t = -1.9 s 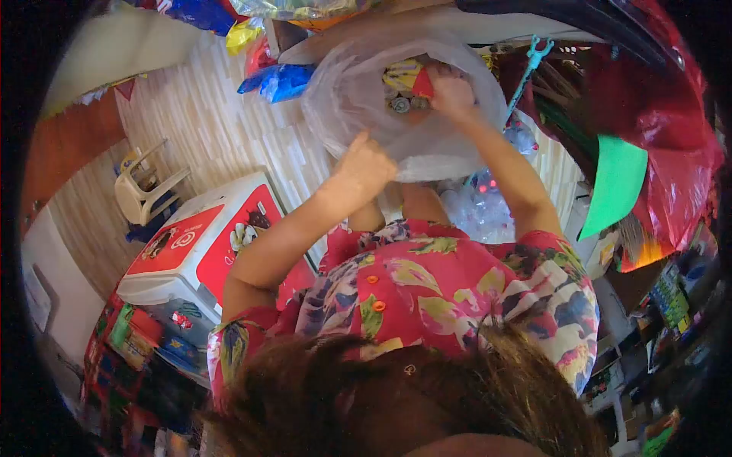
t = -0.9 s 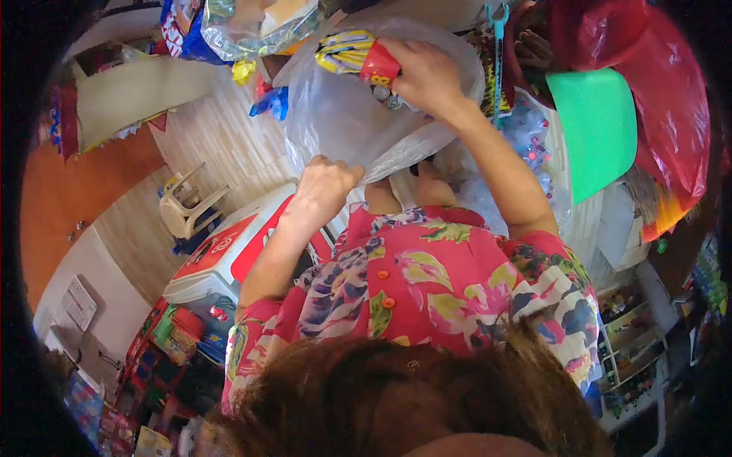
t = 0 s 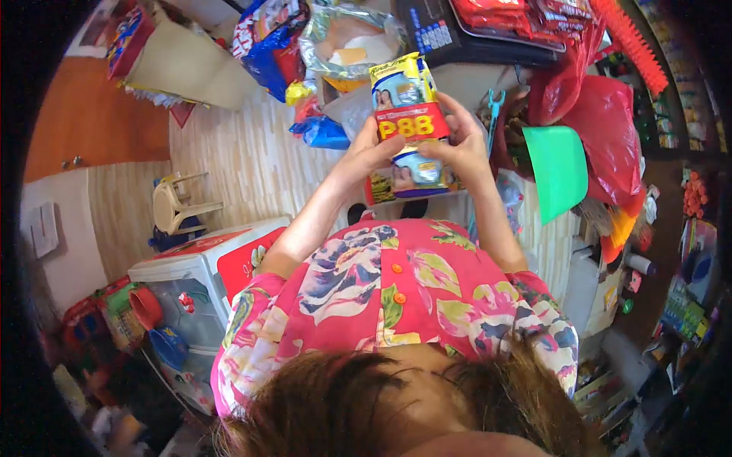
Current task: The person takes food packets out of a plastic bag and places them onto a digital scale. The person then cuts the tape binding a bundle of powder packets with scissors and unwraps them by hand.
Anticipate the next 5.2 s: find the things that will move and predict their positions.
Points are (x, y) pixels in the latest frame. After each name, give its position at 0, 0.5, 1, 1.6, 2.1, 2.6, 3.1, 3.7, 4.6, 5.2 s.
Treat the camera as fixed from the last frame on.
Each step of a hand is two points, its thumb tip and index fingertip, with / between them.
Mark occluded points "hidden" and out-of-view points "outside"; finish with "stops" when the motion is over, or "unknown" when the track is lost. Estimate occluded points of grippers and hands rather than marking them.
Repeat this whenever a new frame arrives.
bundle of yellow powdered milk packets: (411, 123) (296, 168) (250, 208) (272, 277) (290, 278) (255, 275) (217, 290) (208, 299) (232, 331) (155, 272)
teal-handled scissors: (201, 304) (201, 304) (201, 304) (201, 304) (201, 304) (201, 304) (201, 304) (201, 304) (204, 257) (183, 282)
red promotional tape band: (411, 125) (296, 168) (245, 199) (264, 270) (283, 272) (253, 274) (213, 288) (205, 298) (228, 333) (152, 272)
left hand: (401, 137)/(396, 113) (312, 181)/(295, 147) (243, 218)/(267, 199) (262, 287)/(279, 265) (283, 293)/(299, 264) (255, 287)/(242, 271) (310, 296)/(309, 289) (217, 315)/(203, 306) (225, 346)/(223, 326) (143, 281)/(149, 278)
right hand: (421, 147)/(434, 97) (318, 192)/(315, 153) (400, 179)/(392, 159) (411, 175)/(405, 156) (406, 183)/(402, 166) (265, 278)/(252, 262) (220, 295)/(209, 276) (203, 306)/(201, 283) (207, 253)/(204, 243) (210, 263)/(226, 259)

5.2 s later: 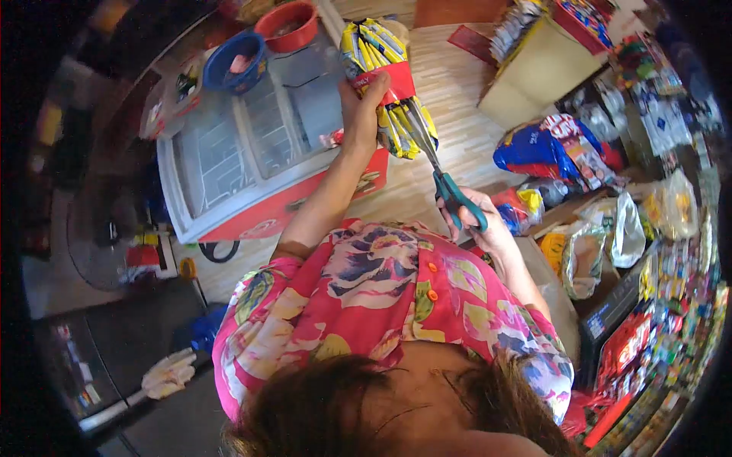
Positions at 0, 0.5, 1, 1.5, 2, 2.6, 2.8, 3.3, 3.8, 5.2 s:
bundle of yellow powdered milk packets: (387, 88) (424, 95) (423, 106) (273, 144) (308, 125) (408, 121) (426, 132) (422, 175) (416, 176) (417, 179)
teal-handled scissors: (441, 177) (461, 170) (447, 159) (382, 131) (350, 115) stops
red promotional tape band: (387, 83) (426, 91) (424, 101) (269, 136) (309, 121) (406, 118) (421, 128) (435, 167) (473, 168) (419, 186)
left hand: (384, 75)/(365, 69) (430, 84)/(412, 74) (421, 96)/(410, 85) (253, 136)/(271, 122) (304, 115)/(291, 112) (414, 115)/(389, 96) (419, 123)/(422, 112) (424, 177)/(440, 159) (401, 185)/(423, 167) (412, 165)/(425, 162)
right hand: (466, 212)/(443, 205) (477, 201)/(457, 196) (454, 192)/(443, 190) (384, 144)/(394, 147) (330, 143)/(333, 98) (435, 134)/(437, 127) (461, 131)/(458, 134) (450, 155)/(446, 158) (505, 168)/(499, 154) (431, 191)/(441, 185)

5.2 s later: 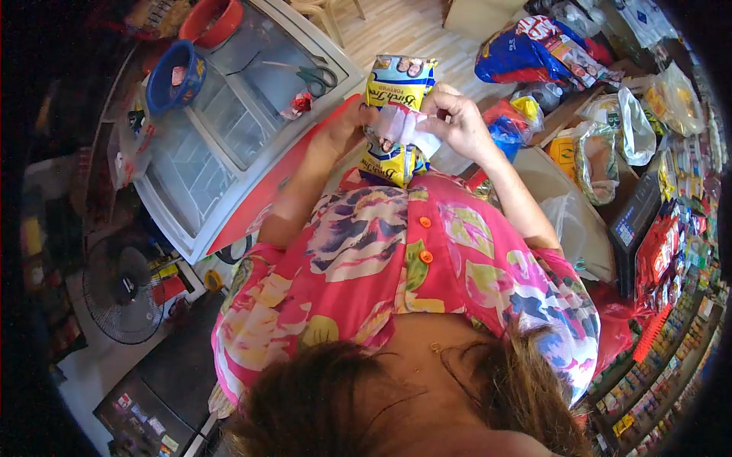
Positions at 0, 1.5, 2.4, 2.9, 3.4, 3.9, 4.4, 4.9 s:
bundle of yellow powdered milk packets: (398, 119) (289, 130) (253, 112) (261, 94) (270, 93) (326, 38) (497, 30) (548, 75)
teal-handled scissors: (305, 73) (301, 73) (298, 140) (322, 127) (316, 118) (368, 90) (508, 116) (544, 150)
red promotional tape band: (403, 126) (273, 124) (225, 109) (244, 87) (255, 87) (315, 31) (492, 14) (538, 47)
left hand: (386, 106)/(401, 98) (237, 126)/(259, 104) (210, 130)/(215, 102) (204, 110)/(226, 77) (213, 101)/(239, 72) (310, 46)/(261, 33) outside (497, 5)/(519, 7)
right hand: (418, 128)/(428, 118) (324, 80)/(322, 72) (359, 132)/(347, 146) (365, 122)/(364, 143) (365, 108)/(353, 140) (416, 130)/(393, 122) (497, 163)/(483, 140) (519, 197)/(503, 168)

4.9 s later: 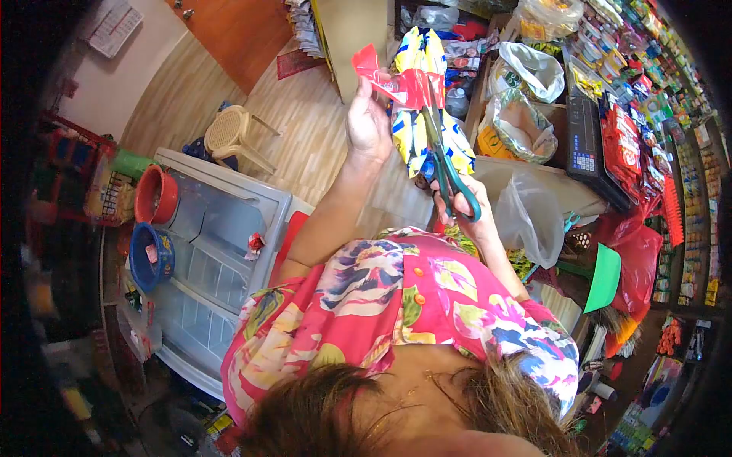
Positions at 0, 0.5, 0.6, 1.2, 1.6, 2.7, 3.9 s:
bundle of yellow powdered milk packets: (424, 101) (423, 106) (424, 103) (330, 121) (270, 159) (419, 135) (363, 89)
teal-handled scissors: (441, 158) (439, 152) (443, 148) (414, 124) (351, 143) (221, 198) (221, 198)
red promotional tape band: (406, 87) (419, 95) (421, 92) (330, 118) (271, 158) (434, 130) (455, 188)
left hand: (362, 78)/(378, 66) (387, 77)/(415, 74) (388, 76)/(414, 69) (290, 114)/(302, 96) (227, 160)/(233, 144) (402, 104)/(413, 99) (335, 69)/(342, 56)
right hand: (457, 198)/(437, 187) (454, 185)/(431, 180) (455, 180)/(435, 178) (424, 144)/(418, 144) (290, 191)/(279, 179) (439, 135)/(441, 129) (471, 178)/(477, 168)

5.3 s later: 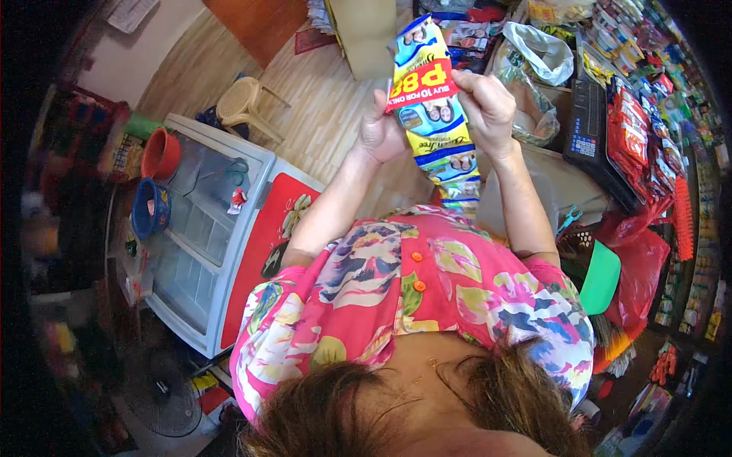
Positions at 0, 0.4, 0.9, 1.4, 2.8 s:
bundle of yellow powdered milk packets: (430, 105) (432, 107) (393, 159) (390, 152) (383, 143)
red promotional tape band: (422, 85) (429, 83) (426, 139) (469, 160) (428, 148)
left hand: (375, 90)/(422, 77) (440, 118)/(430, 80) (407, 155)/(420, 124) (374, 135)/(387, 120) (386, 145)/(381, 112)
right hand: (456, 89)/(455, 79) (477, 105)/(476, 88) (423, 115)/(421, 106) (456, 137)/(454, 132) (411, 128)/(412, 122)

